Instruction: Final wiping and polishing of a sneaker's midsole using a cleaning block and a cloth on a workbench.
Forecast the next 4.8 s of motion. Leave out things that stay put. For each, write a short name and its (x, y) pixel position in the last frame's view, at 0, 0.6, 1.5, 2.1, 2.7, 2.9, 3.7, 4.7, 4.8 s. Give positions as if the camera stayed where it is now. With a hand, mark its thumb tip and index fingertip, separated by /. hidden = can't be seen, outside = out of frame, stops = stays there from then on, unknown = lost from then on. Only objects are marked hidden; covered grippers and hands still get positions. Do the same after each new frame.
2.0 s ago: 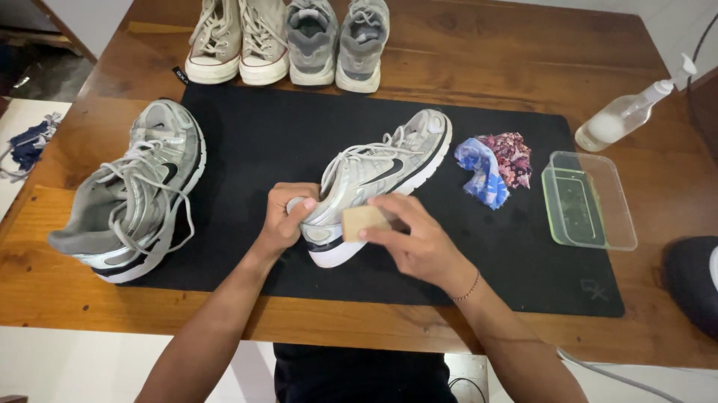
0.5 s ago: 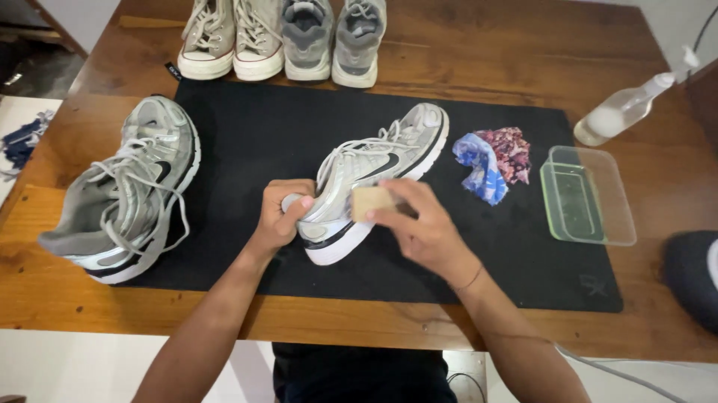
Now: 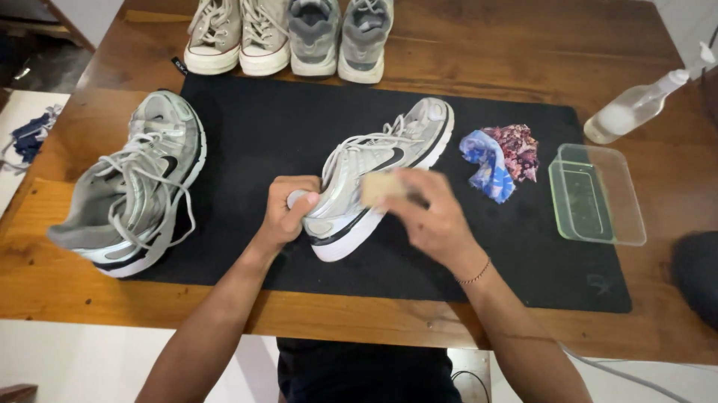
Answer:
tan wooden cleaning block brush: (387, 189) (400, 175) (371, 203) (367, 218) (395, 194) (411, 177) (394, 196) (405, 190) (428, 169)
left hand: (317, 190)/(310, 212) (320, 191)/(310, 215) (319, 192)/(308, 213) (323, 195)/(314, 216) (321, 197)/(311, 215) (323, 196)/(314, 216) (319, 192)/(307, 214) (327, 199)/(307, 217) (330, 202)/(308, 220)
right hand: (390, 201)/(382, 203) (405, 190)/(395, 189) (382, 211)/(376, 210) (374, 232)/(363, 232) (414, 214)/(386, 208) (411, 205)/(383, 205) (401, 206)/(388, 207) (409, 206)/(394, 199) (430, 191)/(420, 176)

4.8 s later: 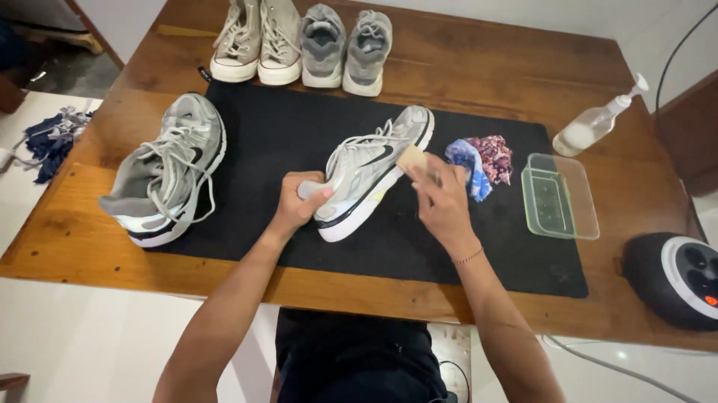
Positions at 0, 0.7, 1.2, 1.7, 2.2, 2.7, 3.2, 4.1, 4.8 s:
tan wooden cleaning block brush: (416, 163) (406, 176) (430, 143) (424, 149) (412, 161) (404, 172) (393, 192) (483, 226) (483, 226)
blue and maroon patterned cloth: (480, 163) (480, 163) (480, 163) (480, 163) (480, 163) (480, 163) (480, 163) (469, 164) (411, 163)
right hand: (418, 181)/(410, 169) (409, 193)/(398, 186) (432, 161)/(423, 148) (425, 167)/(417, 153) (412, 181)/(404, 167) (407, 189)/(398, 180) (397, 209)/(388, 199) (463, 165)/(472, 150) (409, 173)/(406, 163)

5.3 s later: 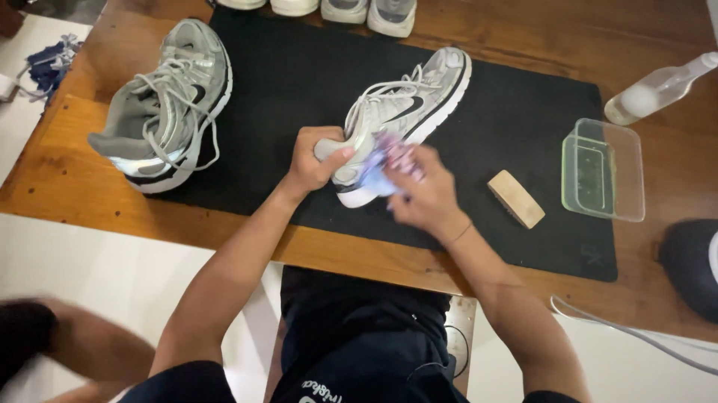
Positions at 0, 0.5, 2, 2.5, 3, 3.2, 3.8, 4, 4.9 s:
tan wooden cleaning block brush: (516, 198) (516, 198) (516, 198) (516, 198) (516, 198) (516, 198) (516, 198) (516, 198) (614, 162)
blue and maroon patterned cloth: (388, 162) (366, 194) (402, 160) (380, 163) (409, 168) (450, 119) (453, 162) (519, 126) (531, 134)
right hand: (390, 189)/(386, 176) (372, 208)/(361, 208) (403, 175)/(395, 167) (385, 179)/(385, 158) (400, 169)/(400, 159) (453, 120)/(452, 109) (454, 143)/(449, 139) (528, 112)/(536, 94) (599, 171)/(614, 146)

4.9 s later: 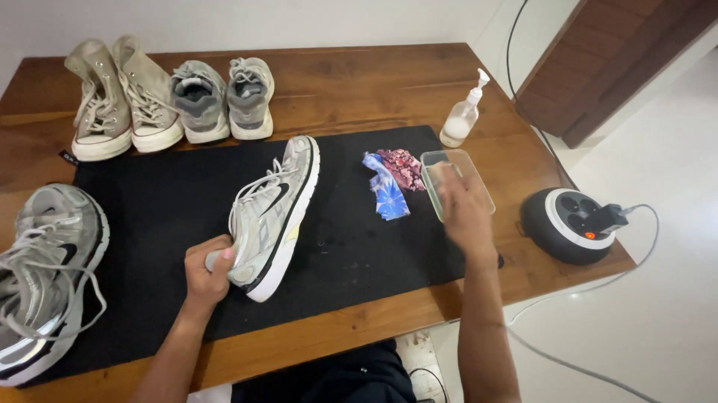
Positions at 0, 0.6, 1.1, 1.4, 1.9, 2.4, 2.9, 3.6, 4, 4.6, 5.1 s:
tan wooden cleaning block brush: (444, 177) (448, 171) (443, 150) (280, 253) (273, 241) (284, 236) (281, 237) (277, 244) (277, 229) (281, 263) (285, 257)
left hand: (230, 245)/(228, 270) (230, 244)/(227, 270) (231, 246)/(232, 264) (228, 243)/(233, 264) (228, 238)/(229, 261) (228, 237)/(231, 260) (246, 247)/(234, 261) (235, 212)/(237, 247) (217, 218)/(245, 242) (217, 222)/(243, 243) (224, 223)/(250, 240)
right hand: (442, 186)/(443, 165) (445, 178)/(450, 165) (450, 163)/(448, 142) (293, 268)/(284, 248) (286, 257)/(264, 247) (298, 254)/(278, 246) (281, 256)/(294, 244) (288, 263)/(271, 253) (273, 256)/(285, 252) (277, 276)/(299, 265) (295, 275)/(277, 272)

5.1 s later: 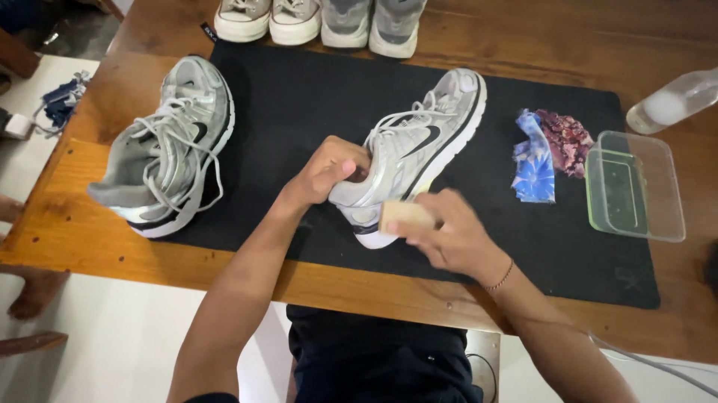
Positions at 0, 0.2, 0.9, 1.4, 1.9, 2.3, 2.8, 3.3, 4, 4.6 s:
tan wooden cleaning block brush: (407, 218) (416, 200) (425, 181) (423, 180) (417, 186) (394, 217) (382, 222) (505, 152) (496, 193) (496, 193)
blue and maroon patterned cloth: (549, 151) (549, 151) (549, 151) (549, 151) (549, 151) (549, 151) (549, 151) (549, 151) (529, 148) (402, 188)
left hand: (355, 158)/(370, 183) (356, 159)/(371, 182) (361, 161)/(367, 185) (359, 160)/(361, 184) (363, 160)/(371, 184) (358, 159)/(364, 183) (368, 160)/(362, 191) (363, 158)/(367, 190) (366, 152)/(354, 185) (366, 154)/(351, 185)
right hand: (409, 240)/(390, 229) (422, 220)/(414, 206) (428, 208)/(418, 189) (424, 202)/(412, 183) (419, 209)/(409, 190) (402, 236)/(383, 224) (388, 241)/(366, 230) (499, 175)/(496, 144) (535, 143)/(528, 130) (403, 215)/(424, 221)

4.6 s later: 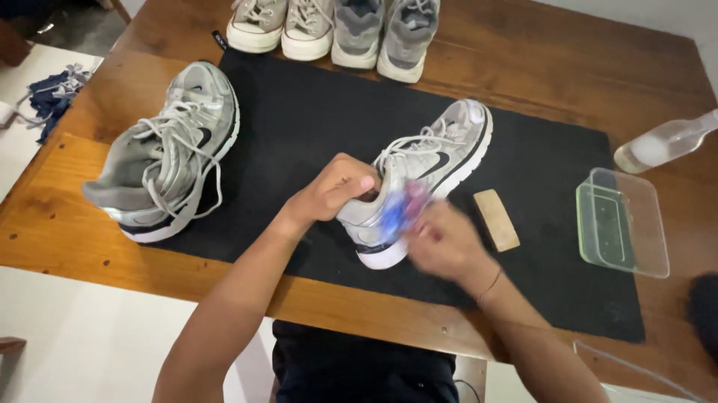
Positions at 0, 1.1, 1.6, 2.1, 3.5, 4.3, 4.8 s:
blue and maroon patterned cloth: (404, 208) (380, 241) (420, 197) (408, 206) (437, 189) (397, 241) (451, 187)
right hand: (404, 235)/(423, 243) (362, 280)/(360, 280) (431, 208)/(424, 207) (423, 219)/(409, 216) (442, 196)/(437, 198) (401, 252)/(396, 244) (457, 185)/(447, 189)

